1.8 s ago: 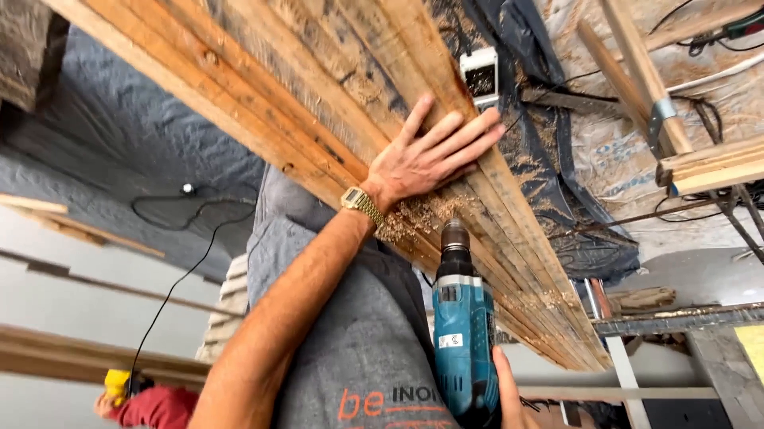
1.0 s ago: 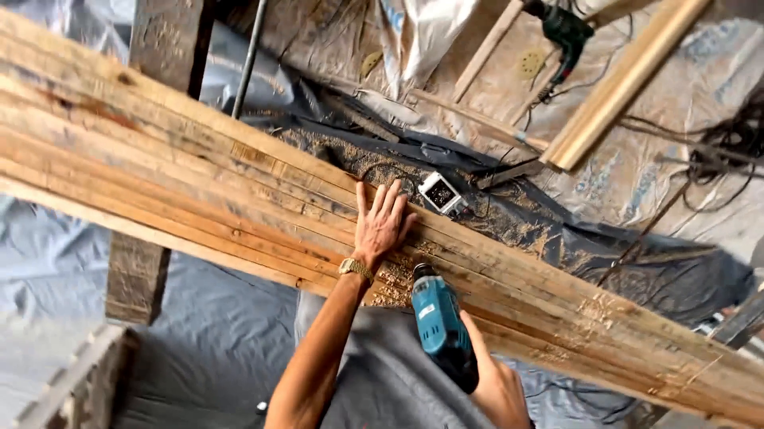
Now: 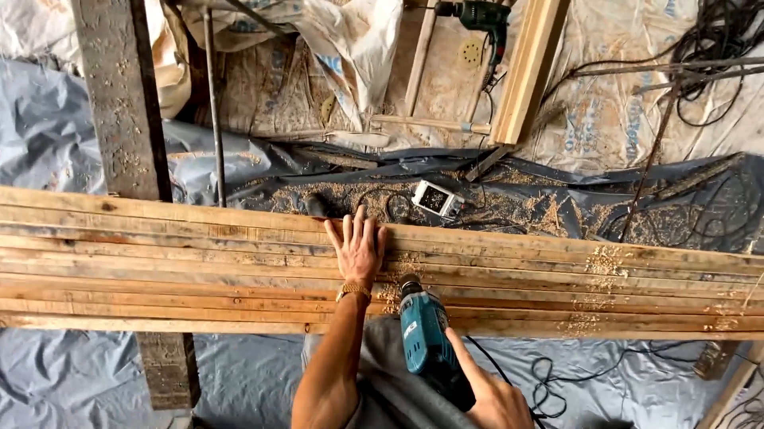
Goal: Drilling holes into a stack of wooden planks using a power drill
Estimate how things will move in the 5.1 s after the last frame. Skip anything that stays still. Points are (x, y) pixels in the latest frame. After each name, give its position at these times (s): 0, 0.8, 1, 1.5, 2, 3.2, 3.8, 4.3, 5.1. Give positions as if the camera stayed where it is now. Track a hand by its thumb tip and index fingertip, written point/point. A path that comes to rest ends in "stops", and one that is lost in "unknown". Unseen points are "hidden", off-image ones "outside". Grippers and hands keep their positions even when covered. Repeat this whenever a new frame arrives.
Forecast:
teal power drill: (426, 332) (458, 344) (453, 343) (444, 330) (441, 321) (434, 309) (431, 303) (455, 326) (468, 317)
right hand: (432, 396)/(450, 323) (471, 405)/(496, 344) (465, 399)/(489, 338) (453, 398)/(473, 324) (451, 385)/(470, 310) (454, 361)/(458, 296) (460, 341)/(450, 281) (500, 384)/(492, 324) (501, 378)/(501, 306)

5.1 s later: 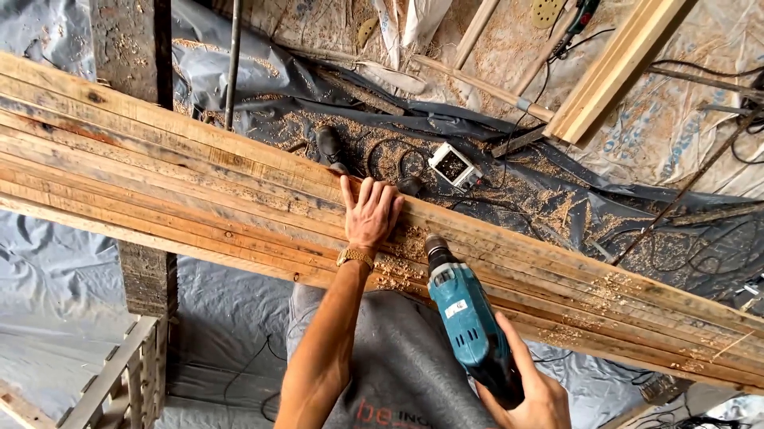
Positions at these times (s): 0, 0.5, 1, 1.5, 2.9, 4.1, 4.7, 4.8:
teal power drill: (466, 315) (473, 312) (473, 311) (468, 306) (443, 287) (482, 310) (459, 303) (462, 303)
right hand: (481, 382)/(503, 315) (489, 382)/(515, 313) (486, 380)/(511, 312) (485, 378)/(508, 306) (471, 352)/(468, 276) (497, 374)/(524, 303) (470, 373)/(495, 298) (475, 368)/(498, 293)

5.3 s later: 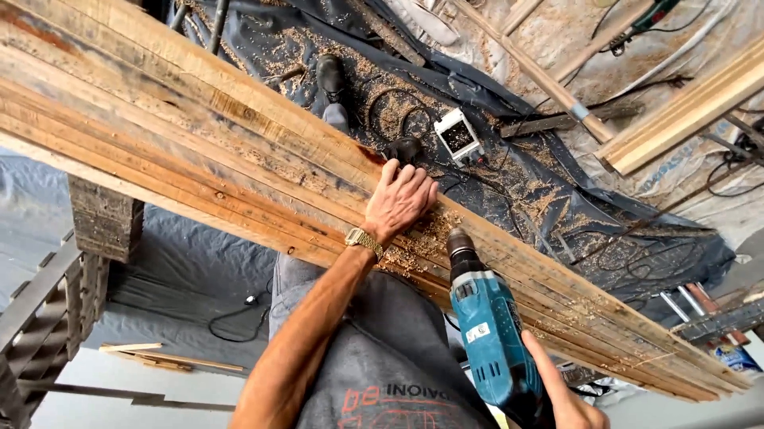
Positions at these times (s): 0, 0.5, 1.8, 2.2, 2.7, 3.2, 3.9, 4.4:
teal power drill: (489, 330) (488, 324) (525, 389) outside outside (93, 401) (18, 404) (143, 387)
left hand: (437, 187)/(424, 188) (437, 183)/(425, 189) (421, 224)/(425, 209) (348, 359)/(361, 379) (91, 356)/(118, 355) outside/(30, 346) outside/(5, 336) (161, 396)/(160, 380)
right hand: (506, 399)/(529, 332) (510, 387)/(526, 325) outside/(576, 419) outside outside outside/(83, 427) outside/(25, 337) (144, 359)/(172, 315)

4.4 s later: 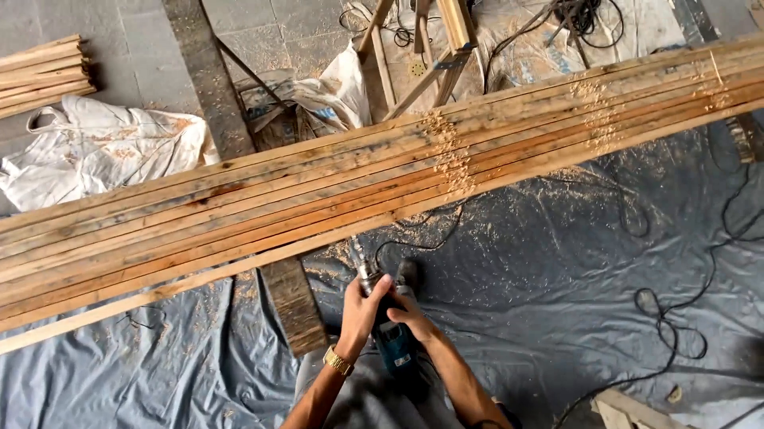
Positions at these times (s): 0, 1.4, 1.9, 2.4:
teal power drill: (393, 337) (532, 280) (517, 279) (474, 302)
left hand: (391, 277)/(388, 289) (388, 208)/(339, 199) (321, 240)/(306, 212) (339, 239)/(325, 223)
right hand: (376, 319)/(370, 294) (535, 250)/(516, 269) (514, 253)/(499, 273) (469, 271)/(455, 282)

